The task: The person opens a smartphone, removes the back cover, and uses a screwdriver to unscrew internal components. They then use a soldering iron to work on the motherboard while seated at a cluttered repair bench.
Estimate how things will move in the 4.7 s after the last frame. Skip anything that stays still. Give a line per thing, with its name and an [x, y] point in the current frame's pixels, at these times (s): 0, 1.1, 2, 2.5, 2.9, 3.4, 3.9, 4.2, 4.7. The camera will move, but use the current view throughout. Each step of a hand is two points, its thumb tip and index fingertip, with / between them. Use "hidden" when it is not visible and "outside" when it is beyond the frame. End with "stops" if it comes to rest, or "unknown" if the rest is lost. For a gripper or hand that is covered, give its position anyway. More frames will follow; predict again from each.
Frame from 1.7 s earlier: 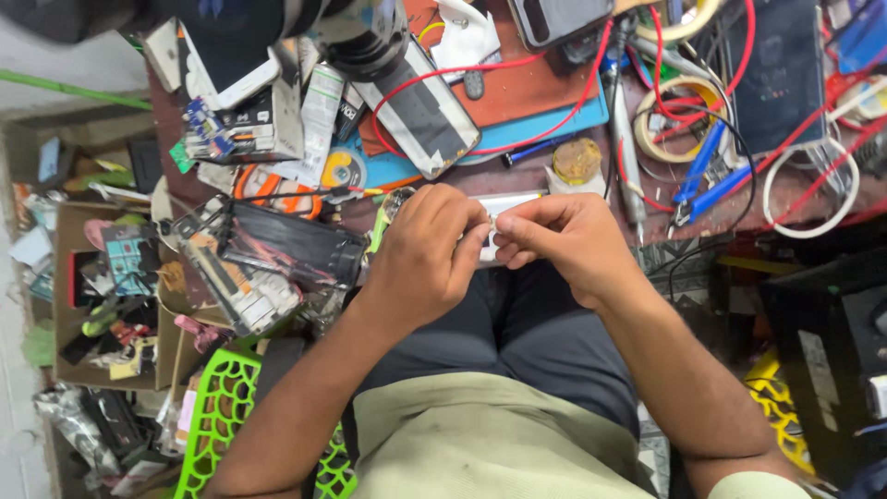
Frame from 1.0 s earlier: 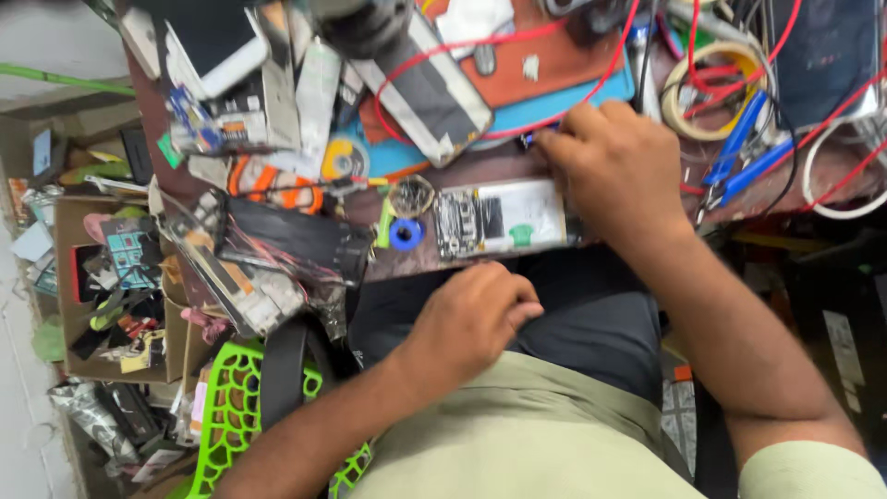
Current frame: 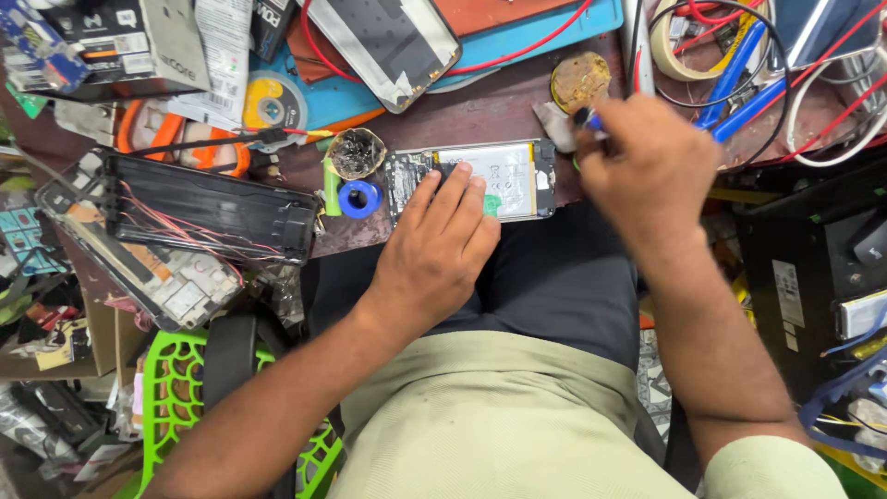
blue precision screwdriver: [593, 122] [635, 204] [630, 212] [669, 181] [649, 163] [623, 142] [610, 132] stops
left hand: [485, 238]/[486, 218] [548, 188]/[532, 176] [544, 186]/[528, 177] [558, 212]/[539, 145] [557, 226]/[544, 160] stops
right hand: [578, 122]/[589, 111] [642, 228]/[739, 202] [614, 228]/[681, 217] [651, 191]/[767, 166] [638, 176]/[750, 141] [606, 153]/[652, 113] [593, 132]/[630, 94] [594, 147]/[632, 109] [590, 144]/[630, 110]

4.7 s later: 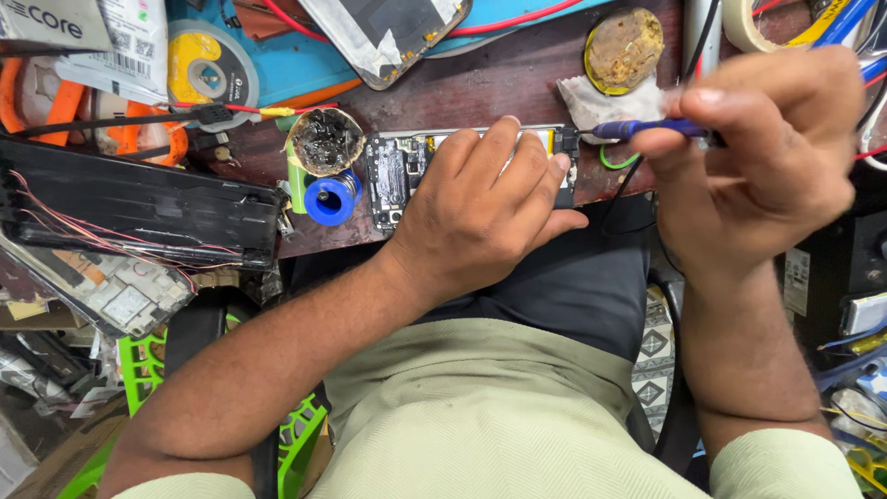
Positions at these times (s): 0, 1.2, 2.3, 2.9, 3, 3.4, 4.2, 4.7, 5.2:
blue precision screwdriver: [654, 129] [631, 137] [761, 30] outside outside [651, 61] outside [590, 135] [587, 83]
left hand: [570, 226]/[557, 155] [571, 222]/[555, 154] [569, 220]/[553, 162] [564, 211]/[557, 163] [547, 173]/[547, 140] [542, 151]/[508, 71] [517, 120]/[500, 115] [528, 132]/[512, 127] [513, 109]/[507, 104]
right hand: [624, 143]/[687, 108] [615, 143]/[664, 122] [718, 26]/outside unknown

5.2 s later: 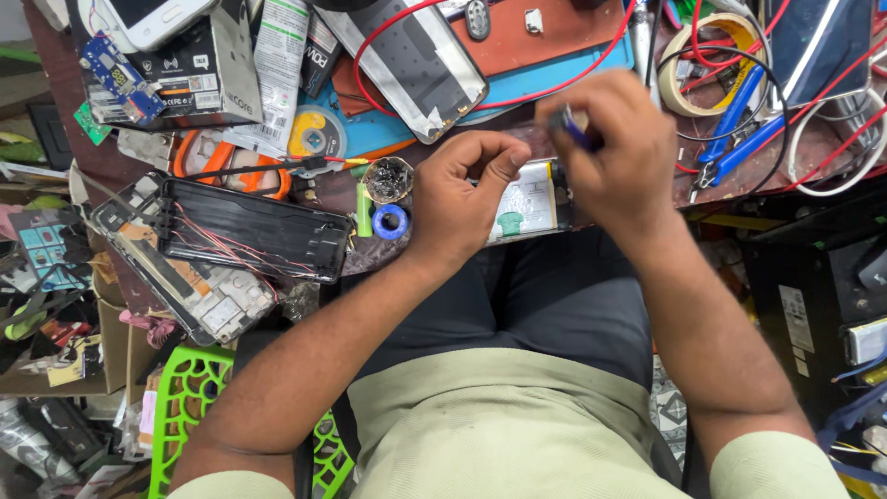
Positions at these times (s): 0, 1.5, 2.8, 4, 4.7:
blue precision screwdriver: [577, 133] [668, 211] [659, 189] [698, 182] [667, 194]
left hand: [526, 153]/[520, 153] [543, 203]/[540, 186] [557, 206]/[552, 197] [561, 200]/[554, 193] [564, 207]/[545, 197]
right hand: [548, 122]/[552, 112] [630, 220]/[731, 191] [631, 193]/[707, 154] [661, 186]/[758, 155] [639, 198]/[721, 171]

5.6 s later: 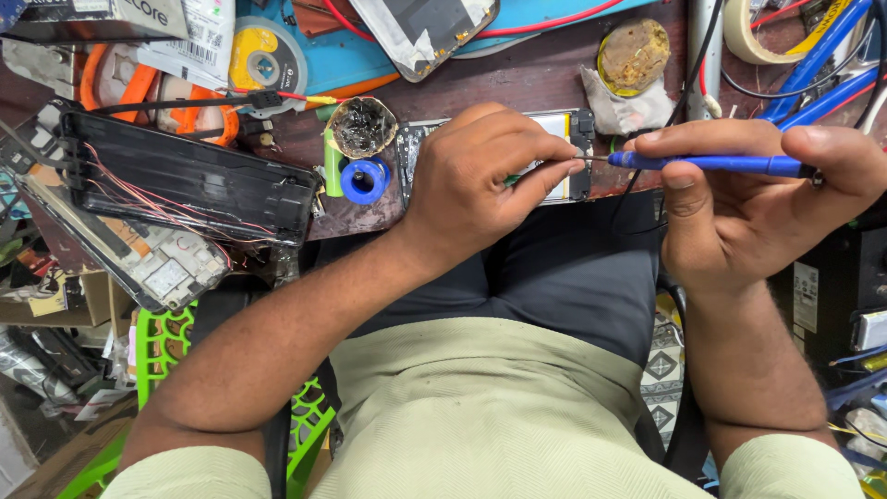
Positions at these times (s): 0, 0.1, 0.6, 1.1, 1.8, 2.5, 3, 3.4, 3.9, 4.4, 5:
blue precision screwdriver: [700, 162] [692, 167] [684, 167] [688, 136] [666, 128] [646, 115] [645, 119] [639, 117] [637, 120] [648, 113] [643, 118]
left hand: [574, 169]/[566, 157] [572, 170]/[563, 158] [574, 184]/[562, 148] [581, 218]/[573, 164] stops
right hand: [668, 166]/[784, 134] [661, 168]/[766, 139] [642, 168]/[775, 143] [652, 138]/[765, 110] [635, 137]/[720, 111] [618, 107]/[663, 71] [629, 116]/[673, 79] [624, 122]/[673, 94] [619, 131]/[672, 97] [618, 113]/[675, 85] [608, 111]/[658, 83]

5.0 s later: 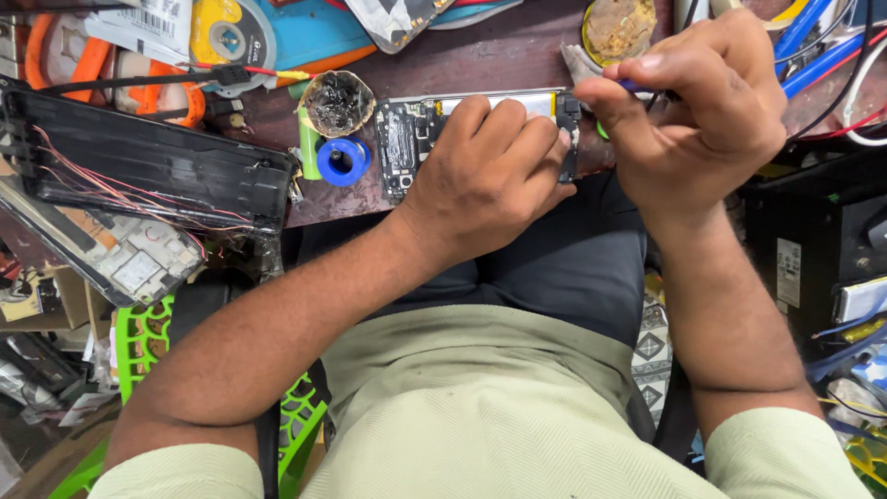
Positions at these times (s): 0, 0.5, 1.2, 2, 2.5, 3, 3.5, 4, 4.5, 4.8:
blue precision screwdriver: [631, 86] [674, 68] [637, 145] [632, 142] [755, 93] [653, 121] [624, 125] [619, 115] [656, 105] [658, 106]
left hand: [563, 193]/[553, 145] [561, 193]/[556, 139] [571, 198]/[533, 166] [557, 150]/[549, 137] [533, 141]/[536, 129] [535, 145]/[536, 135] [540, 145]/[540, 131] stops
right hand: [594, 79]/[646, 48] [675, 53]/[743, 5] [592, 121]/[603, 113] [571, 138]/[574, 127] [769, 55]/[736, 63] [638, 126]/[684, 97] [604, 125]/[624, 109] [617, 114]/[646, 81] [645, 110]/[765, 38] [644, 109]/[757, 39]

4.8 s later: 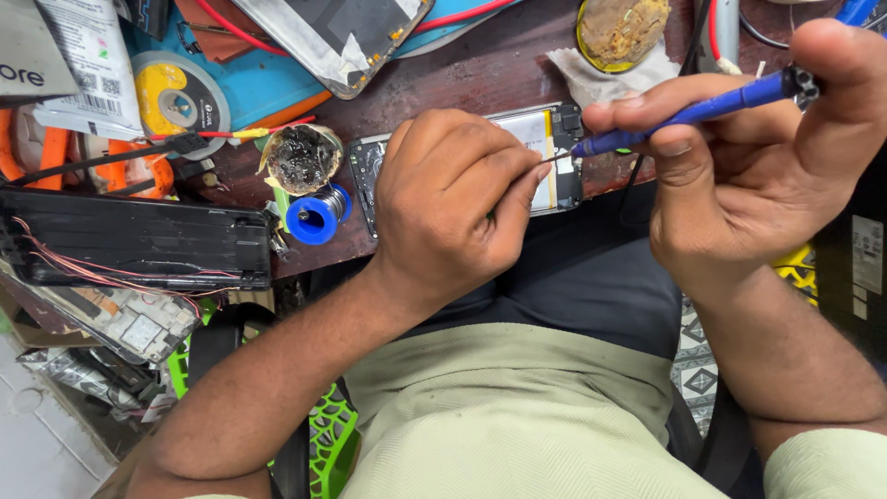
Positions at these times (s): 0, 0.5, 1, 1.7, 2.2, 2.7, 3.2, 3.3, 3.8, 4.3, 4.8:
blue precision screwdriver: [679, 119] [668, 133] [704, 121] [656, 138] [645, 120] [626, 133] [623, 136] [628, 125] [635, 127] [624, 138] [622, 136]
left hand: [539, 169]/[530, 164] [537, 170]/[528, 162] [551, 183]/[532, 149] [552, 185]/[534, 150] [554, 186]/[537, 154] [548, 188]/[538, 155] [551, 188]/[533, 160] [551, 186]/[536, 157] [546, 188]/[537, 157] [552, 188]/[536, 159] [555, 187]/[537, 160]
right hand: [662, 123]/[808, 31] [640, 143]/[762, 61] [671, 129]/[820, 67] [628, 133]/[702, 96] [592, 145]/[678, 91] [612, 158]/[674, 122] [611, 149]/[670, 126] [613, 146]/[674, 125] [645, 133]/[686, 102] [614, 151]/[669, 138] [611, 138]/[660, 132]

